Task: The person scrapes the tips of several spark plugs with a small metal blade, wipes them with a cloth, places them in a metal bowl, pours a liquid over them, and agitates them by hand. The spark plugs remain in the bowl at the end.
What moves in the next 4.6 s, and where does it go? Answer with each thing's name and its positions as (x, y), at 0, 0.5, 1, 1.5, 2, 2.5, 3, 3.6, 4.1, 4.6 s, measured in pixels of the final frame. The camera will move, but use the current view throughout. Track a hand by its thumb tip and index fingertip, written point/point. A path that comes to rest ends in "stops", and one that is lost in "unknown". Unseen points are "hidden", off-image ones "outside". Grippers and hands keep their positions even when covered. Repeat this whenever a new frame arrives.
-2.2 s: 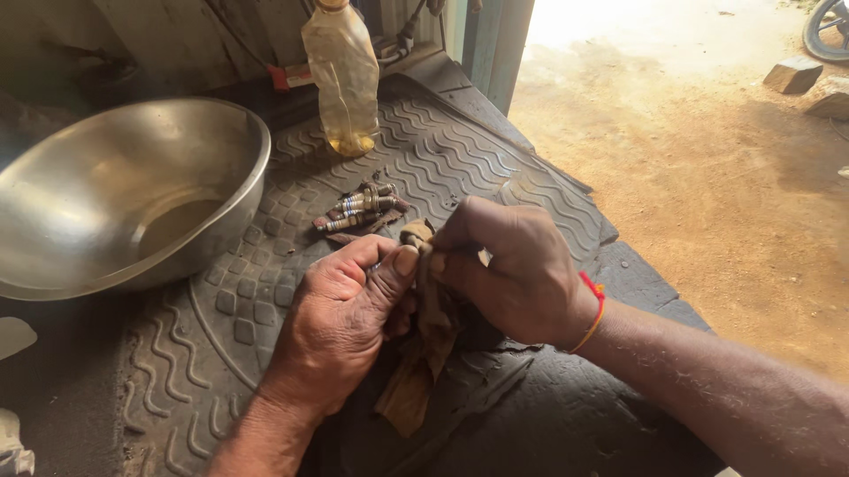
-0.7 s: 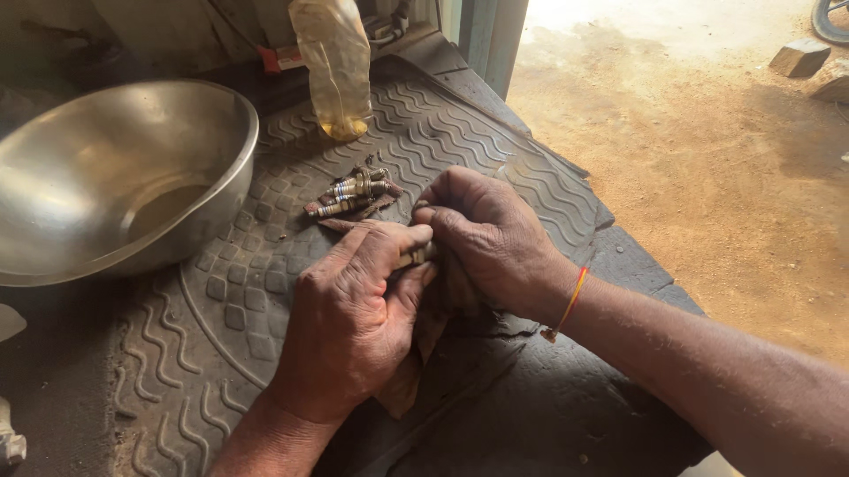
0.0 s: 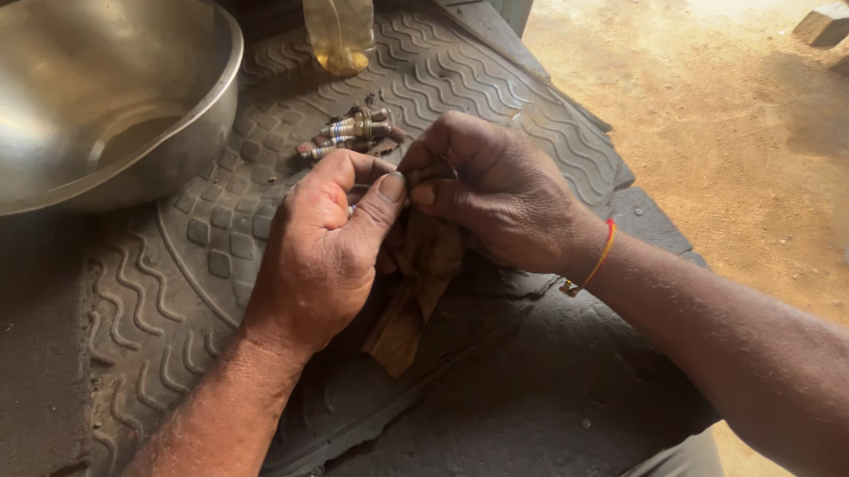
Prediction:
dirty brown cloth: (418, 278) (413, 281) (420, 278) (423, 279) (432, 232) (431, 244) (449, 234) (416, 281) (420, 263) (419, 273)
spark plug: (378, 199) (390, 205) (375, 190) (410, 204) (414, 215) (418, 226) (420, 203) (363, 157) (373, 159) (406, 174)
left hand: (396, 178)/(401, 187) (378, 173)/(392, 232) (404, 186)/(399, 195) (413, 210)/(408, 183) (389, 172)/(401, 156) (385, 186)/(430, 155) (419, 183)/(434, 195) (359, 155)/(367, 166) (372, 157)/(384, 167) (406, 183)/(403, 158)
right hand: (416, 194)/(410, 173) (417, 201)/(417, 180) (429, 171)/(423, 158) (420, 153)/(422, 145) (463, 118)/(447, 117) (430, 165)/(410, 144) (472, 105)/(456, 105) (399, 195)/(404, 158) (405, 171)/(419, 162) (417, 147)/(421, 149)

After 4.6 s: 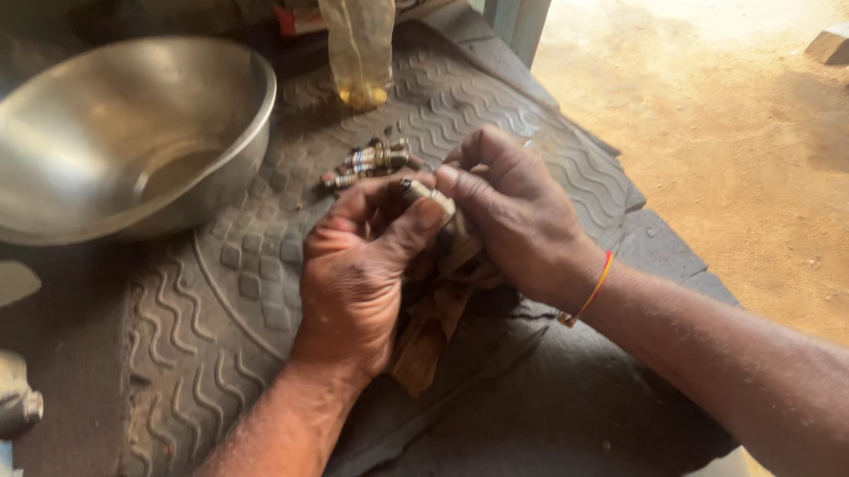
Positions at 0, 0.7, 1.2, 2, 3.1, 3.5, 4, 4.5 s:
steel bowl: (133, 139) (133, 139) (133, 139) (133, 139) (114, 121) (250, 190) (428, 375) (472, 345)
dirty brown cloth: (440, 291) (475, 241) (469, 223) (240, 433) (87, 471) stops
spark plug: (431, 199) (409, 218) (315, 197) (38, 77) (258, 195) (362, 328) (414, 330) (466, 332)
bunch of spark plugs: (369, 163) (369, 163) (369, 163) (369, 163) hidden hidden (480, 124) (464, 185)
left hand: (432, 207)/(428, 184) (378, 183)/(417, 175) (285, 128)/(317, 128) outside/(14, 26) (248, 188)/(239, 208) (343, 325)/(329, 333) outside (486, 374)/(438, 356)
right hand: (440, 172)/(443, 174) (495, 129)/(471, 121) (516, 82)/(496, 89) (252, 355)/(264, 304) (334, 172)/(345, 133) (384, 150)/(380, 100) (478, 142)/(458, 104) (581, 125)/(553, 106)

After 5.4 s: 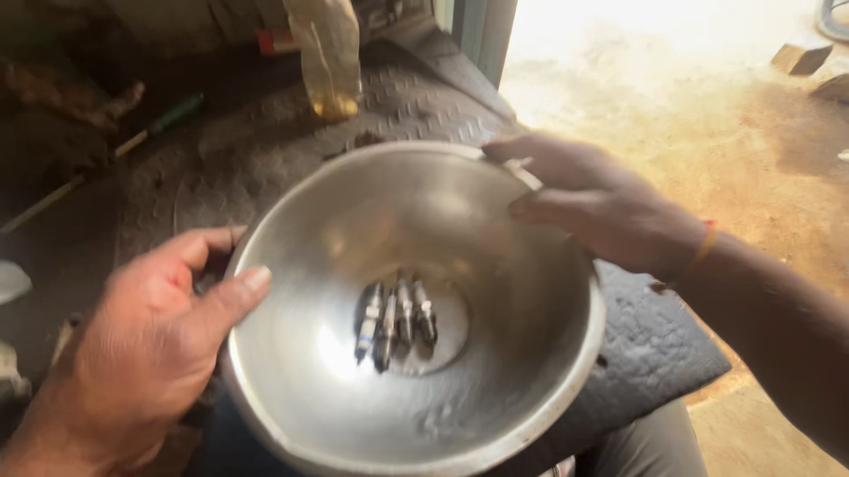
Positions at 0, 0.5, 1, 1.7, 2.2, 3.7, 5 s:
steel bowl: (415, 307) (396, 343) stops
clear plastic bottle of yellow liquid: (328, 56) (328, 56) (327, 64) (502, 164) (509, 177) (593, 246) (640, 236)
spark plug: (369, 322) (369, 322) (369, 322) (369, 322) hidden (374, 303) (390, 293)
left hand: (264, 271)/(276, 263) (254, 161)/(256, 168) (286, 177)/(288, 177) (396, 319)/(411, 278) (404, 331)/(427, 332) (390, 255)/(403, 274) (398, 230)/(413, 270)
right hand: (519, 208)/(489, 158) (393, 92)/(395, 47) (339, 84)/(349, 43) (501, 148)/(510, 116) (506, 167)/(511, 99) (536, 209)/(403, 204) (506, 193)/(475, 186)

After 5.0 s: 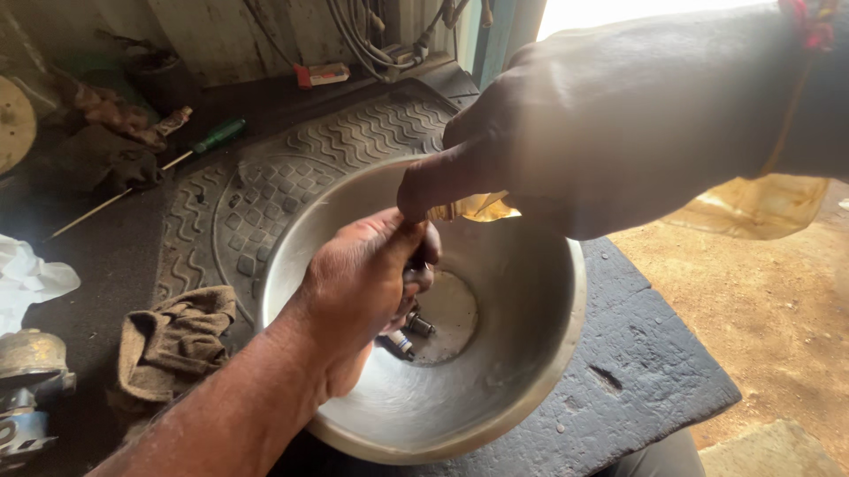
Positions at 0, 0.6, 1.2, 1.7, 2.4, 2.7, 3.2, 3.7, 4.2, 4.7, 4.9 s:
clear plastic bottle of yellow liquid: (677, 209) (685, 225) (705, 225) (708, 232) (701, 238) (715, 258) (706, 250) (718, 234) (740, 254) (761, 268) (738, 265)
spark plug: (413, 272) (415, 270) (414, 253) (412, 269) (410, 290) hidden hidden hidden hidden hidden hidden
left hand: (423, 210)/(435, 252) (410, 256)/(431, 261) (425, 233)/(430, 263) (433, 239)/(445, 249) (402, 307)/(405, 299) (417, 301)/(448, 270) (429, 277)/(435, 275) (449, 241)/(470, 238) (458, 299)/(451, 291) (390, 333)/(399, 308) (389, 306)/(381, 308)
right hand: (529, 182)/(496, 177) (517, 192)/(477, 186) (517, 205)/(477, 198) (503, 217)/(463, 208) (520, 235)/(481, 223) (512, 233)/(473, 223) (531, 228)/(447, 230) (567, 205)/(496, 190) (562, 222)/(443, 246) (550, 228)/(449, 259) (546, 230)/(445, 254)

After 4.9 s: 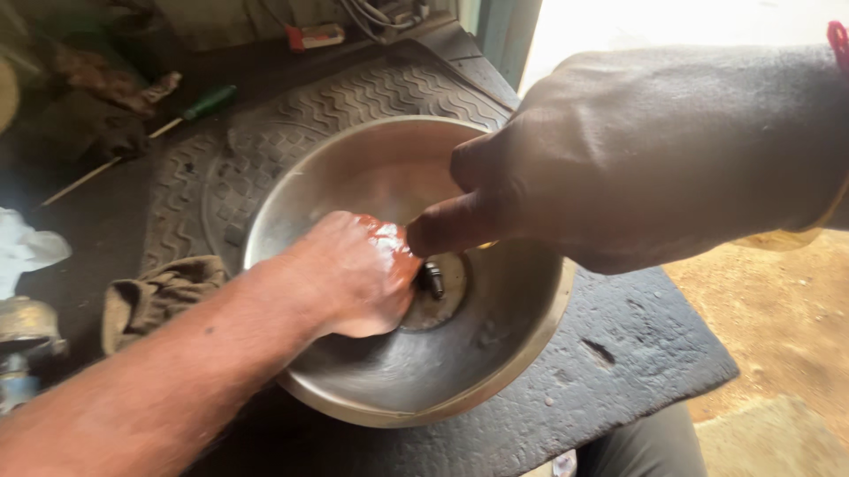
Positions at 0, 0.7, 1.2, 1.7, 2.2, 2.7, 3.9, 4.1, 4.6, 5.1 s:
steel bowl: (410, 272) (410, 272) (410, 272) (410, 272) (410, 272) (410, 272) (410, 272) (410, 272) (410, 272) (433, 256)
clear plastic bottle of yellow liquid: (763, 240) (769, 211) (772, 192) (425, 1) (365, 34) (351, 34) (373, 11) (388, 28) (360, 51) (360, 51)
left hand: (390, 281)/(382, 283) (432, 295)/(437, 283) (451, 306)/(435, 268) (461, 276)/(462, 271) (448, 275)/(448, 281) (444, 281)/(446, 273) (442, 295)/(440, 258) (421, 274)/(415, 222) (398, 304)/(391, 261) (338, 164)/(332, 145)
right hand: (554, 201)/(447, 227) (563, 207)/(467, 206) (554, 178)/(470, 156) outside (384, 42)/outside (374, 67)/(379, 52) (390, 86)/(389, 53) (409, 86)/(396, 51) (451, 71)/(452, 37) (479, 262)/(460, 240)

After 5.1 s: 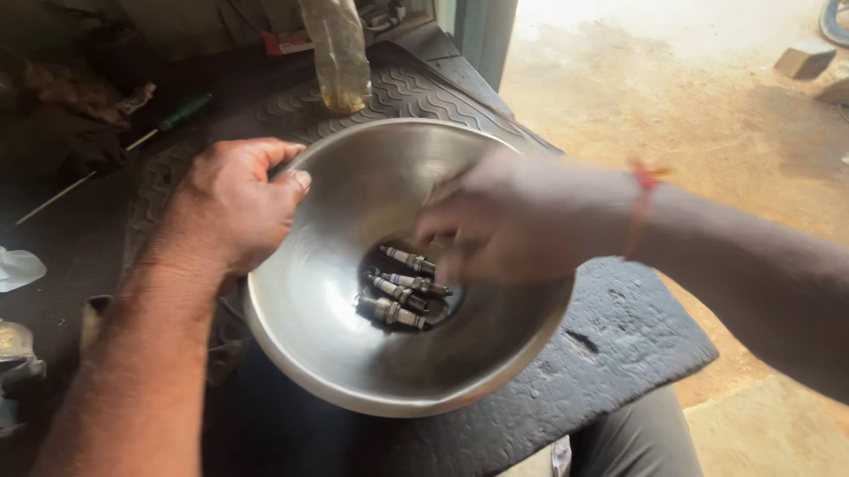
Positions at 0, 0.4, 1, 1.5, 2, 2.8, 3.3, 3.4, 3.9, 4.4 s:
steel bowl: (413, 268) (419, 274) (437, 265) (421, 267) stops
bunch of spark plugs: (409, 281) (399, 304) (439, 325) (419, 287) stops
small dark scraping piece: hidden hidden hidden hidden (438, 213) (424, 221) (418, 213) (417, 211) (409, 199) (418, 201)
left hand: (306, 176)/(300, 156) (305, 159)/(310, 131) (304, 179)/(319, 145) (333, 190)/(336, 153) (432, 229)/(441, 232) (417, 225)/(407, 222) (383, 205)/(359, 200) (388, 207)/(363, 207) (421, 220)/(410, 221) (422, 215)/(425, 231)
right hand: (461, 268)/(440, 246) (456, 286)/(388, 279) (474, 281)/(434, 251) (447, 280)/(447, 278) (452, 222)/(442, 211) (441, 223)/(437, 224) (449, 323)/(441, 326) (467, 310)/(454, 316) (411, 194)/(394, 196) (433, 198)/(443, 185)

